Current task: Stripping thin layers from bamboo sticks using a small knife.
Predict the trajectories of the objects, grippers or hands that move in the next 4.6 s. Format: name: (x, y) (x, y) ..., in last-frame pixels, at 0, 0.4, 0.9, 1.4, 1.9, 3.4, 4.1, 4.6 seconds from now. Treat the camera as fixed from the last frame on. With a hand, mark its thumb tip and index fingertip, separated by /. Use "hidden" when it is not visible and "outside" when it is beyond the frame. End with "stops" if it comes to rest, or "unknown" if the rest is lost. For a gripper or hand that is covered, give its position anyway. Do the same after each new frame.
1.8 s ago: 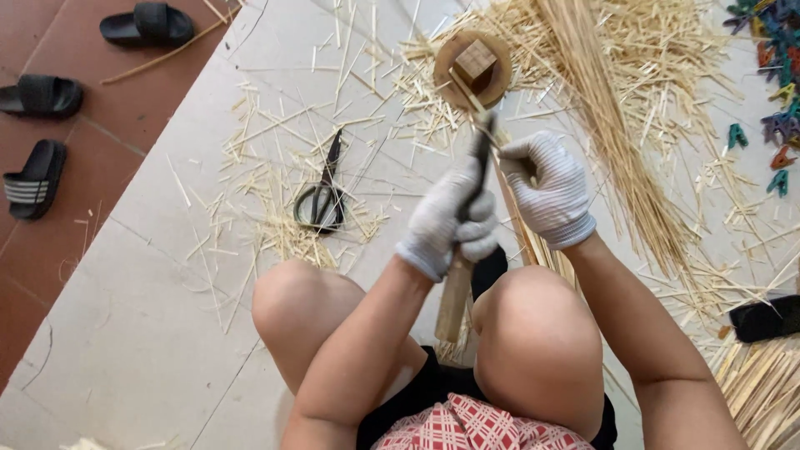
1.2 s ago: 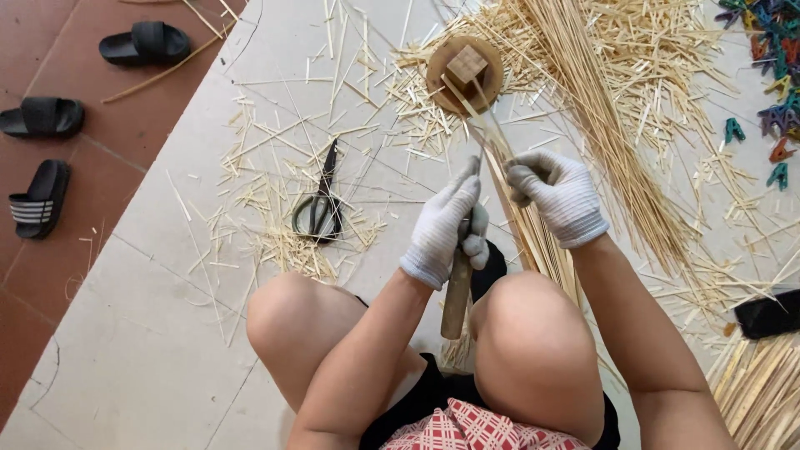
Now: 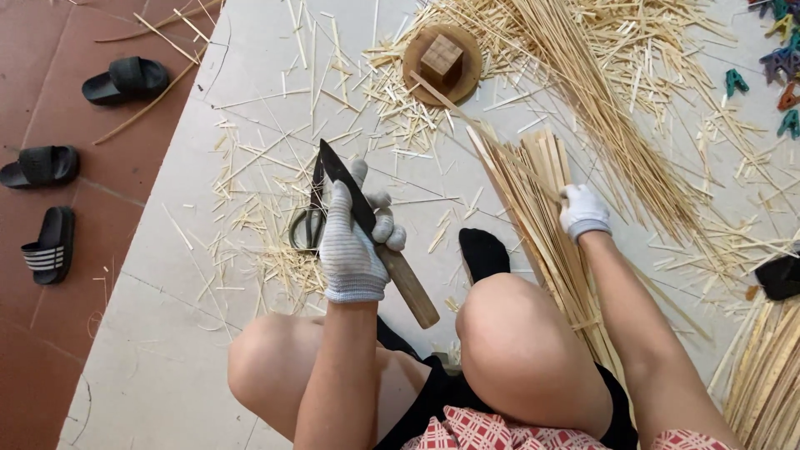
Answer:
small knife with dark blade and wooden handle: (375, 234) (362, 216) (299, 227) (280, 242) (371, 236) (439, 313) (372, 287) (376, 244)
long flat bamboo strip: (562, 200) (569, 185) (581, 182) (577, 185) (610, 118) (570, 176) (552, 198) (545, 199)
left hand: (333, 186)/(356, 165) (327, 169)/(362, 174) (252, 192)/(260, 176) (277, 206)/(250, 178) (376, 203)/(340, 170) (434, 318)/(488, 252) (373, 257)/(397, 203) (379, 185)/(407, 159)
right hand: (561, 202)/(561, 196) (588, 196)/(589, 193) (640, 175)/(642, 160) (680, 170)/(683, 155) (452, 201)/(447, 168) (489, 262)/(473, 250) (495, 203)/(479, 185) (500, 195)/(489, 176)

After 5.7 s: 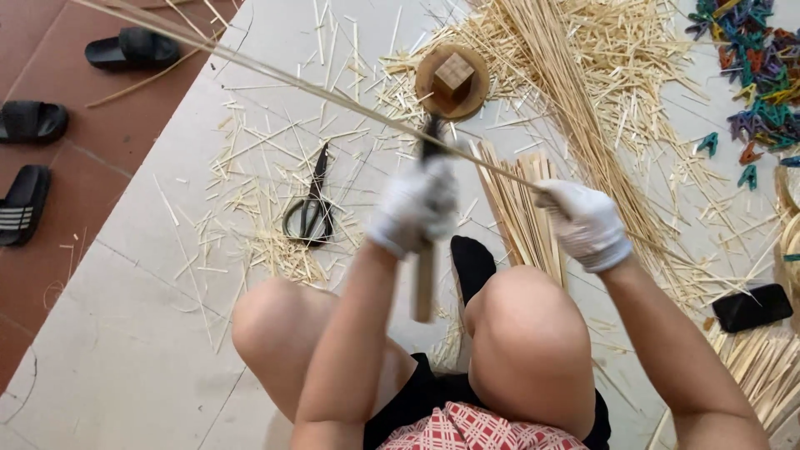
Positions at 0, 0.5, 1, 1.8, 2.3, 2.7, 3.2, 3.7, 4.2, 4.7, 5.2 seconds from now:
small knife with dark blade and wooden handle: (428, 215) (441, 222) (452, 227) (449, 223) (457, 205) (484, 230) (463, 246) (461, 272) (473, 274) (476, 282) (429, 241)
long flat bamboo strip: (394, 124) (379, 123) (367, 123) (494, 125) (482, 154) (439, 208) (614, 139) (609, 155) (611, 159) (614, 162) (570, 153)
left hand: (433, 155)/(446, 159) (445, 177)/(452, 173) (463, 174)/(462, 188) (448, 165)/(471, 186) (451, 144)/(488, 141) (486, 189)/(492, 182) (472, 216)/(497, 178) (481, 258)/(503, 229) (488, 267)/(509, 240) (496, 273)/(516, 242) (418, 205)/(472, 173)
right hand: (545, 197)/(539, 184) (551, 197)/(544, 184) (548, 197)/(543, 187) (677, 214)/(669, 212) unknown

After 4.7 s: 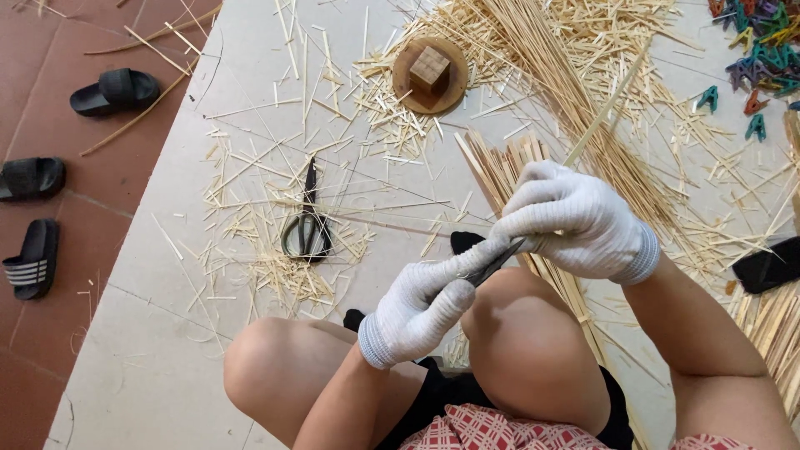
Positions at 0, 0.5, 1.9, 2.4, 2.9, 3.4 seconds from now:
small knife with dark blade and wooden handle: (452, 290) (391, 260) (418, 219) (423, 217) (416, 216) (406, 204)
long flat bamboo strip: (575, 153) (532, 147) (419, 129) (427, 121) (397, 112) (370, 105)
left hand: (468, 281)/(491, 243) (371, 228)/(429, 184) (407, 160)/(422, 148) (414, 151)/(422, 162) (401, 147)/(414, 142) (389, 144)/(403, 188)
right hand: (509, 255)/(500, 237) (492, 162)/(479, 152) (494, 167)/(489, 151) (499, 166)/(495, 152) (496, 170)/(496, 154) (504, 165)/(504, 151)

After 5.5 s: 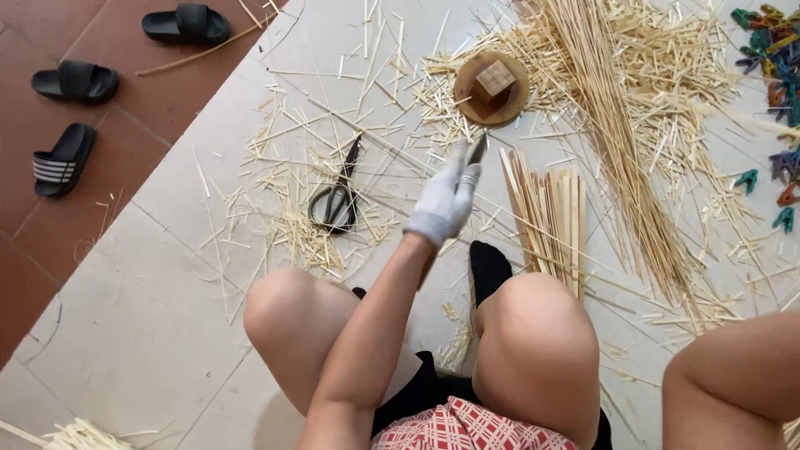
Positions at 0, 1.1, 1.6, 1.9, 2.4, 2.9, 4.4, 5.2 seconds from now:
small knife with dark blade and wooden handle: (451, 210) (458, 267) (460, 271) (464, 266) (474, 239) (461, 221) (479, 234) (453, 218)
long flat bamboo strip: (762, 125) (590, 159) (588, 161) (583, 161) (552, 172) (523, 154) (463, 122) (435, 106)
left hand: (475, 167)/(461, 136) (468, 249)/(493, 227) (471, 253)/(500, 228) (472, 236)/(502, 222) (464, 180)/(485, 206) (450, 154)/(472, 170) (479, 170)/(491, 184) (454, 152)/(471, 163)
right hand: (737, 218)/(763, 197) (510, 216)/(516, 200) (513, 226)/(518, 208) (502, 218)/(508, 202) (504, 163)/(510, 165) (506, 146)/(508, 158) (525, 169)/(527, 176) (530, 175)/(533, 186)

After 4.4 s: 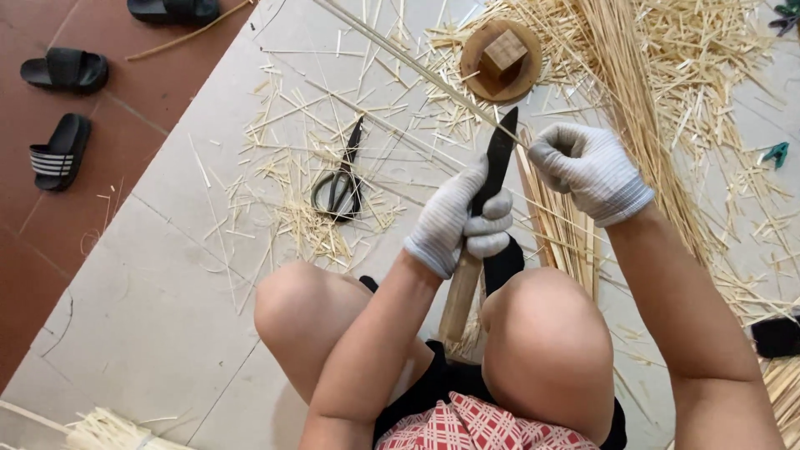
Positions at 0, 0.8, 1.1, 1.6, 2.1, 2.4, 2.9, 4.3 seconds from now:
small knife with dark blade and wooden handle: (480, 225) (452, 210) (460, 214) (480, 235) (451, 215) (407, 202) (271, 263) (369, 257)
long flat bamboo strip: (462, 103) (432, 85) (434, 62) (438, 59) (603, 91) (703, 139) hidden hidden
thin pale bamboo strip: hidden hidden hidden hidden hidden hidden (493, 205) (474, 128)
left hand: (480, 157)/(493, 171) (452, 138)/(471, 151) (460, 146)/(477, 158) (494, 170)/(507, 178) (458, 149)/(464, 152) (385, 149)/(399, 122) (216, 216)/(264, 156) (366, 227)/(370, 174)
right hand: (530, 152)/(532, 160) (536, 159)/(538, 170) (539, 149)/(533, 159) (519, 139)/(532, 110) (595, 114)/(599, 105) (695, 181)/(710, 168) (489, 208)/(488, 201) (398, 195)/(382, 175)

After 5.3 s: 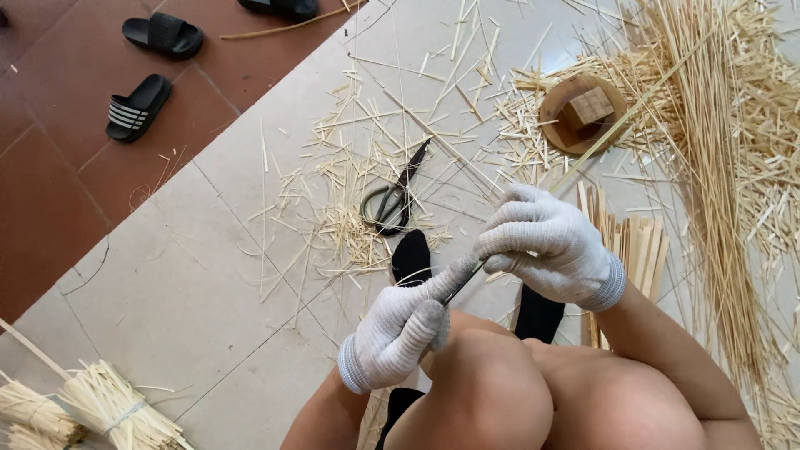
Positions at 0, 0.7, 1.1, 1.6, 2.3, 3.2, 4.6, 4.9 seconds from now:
small knife with dark blade and wooden handle: (430, 312) (403, 305) (411, 276) (397, 234) (396, 220) (474, 260) (368, 278) (398, 262)
thin pale bamboo strip: (600, 144) (577, 140) (536, 198) (474, 165) (388, 113) (386, 90) (645, 265) hidden
left hand: (441, 305)/(468, 257) (392, 295)/(430, 245) (382, 215)/(425, 184) (380, 169)/(414, 157) (394, 157)/(413, 177) (465, 194)/(486, 203) (399, 245)/(404, 224) (421, 234)/(426, 196)
right hand: (483, 270)/(483, 252) (471, 221)/(460, 205) (493, 193)/(478, 178) (508, 192)/(501, 181) (522, 189)/(521, 176) (519, 192)/(521, 183) (731, 195)/(731, 158) (615, 201)/(616, 175)

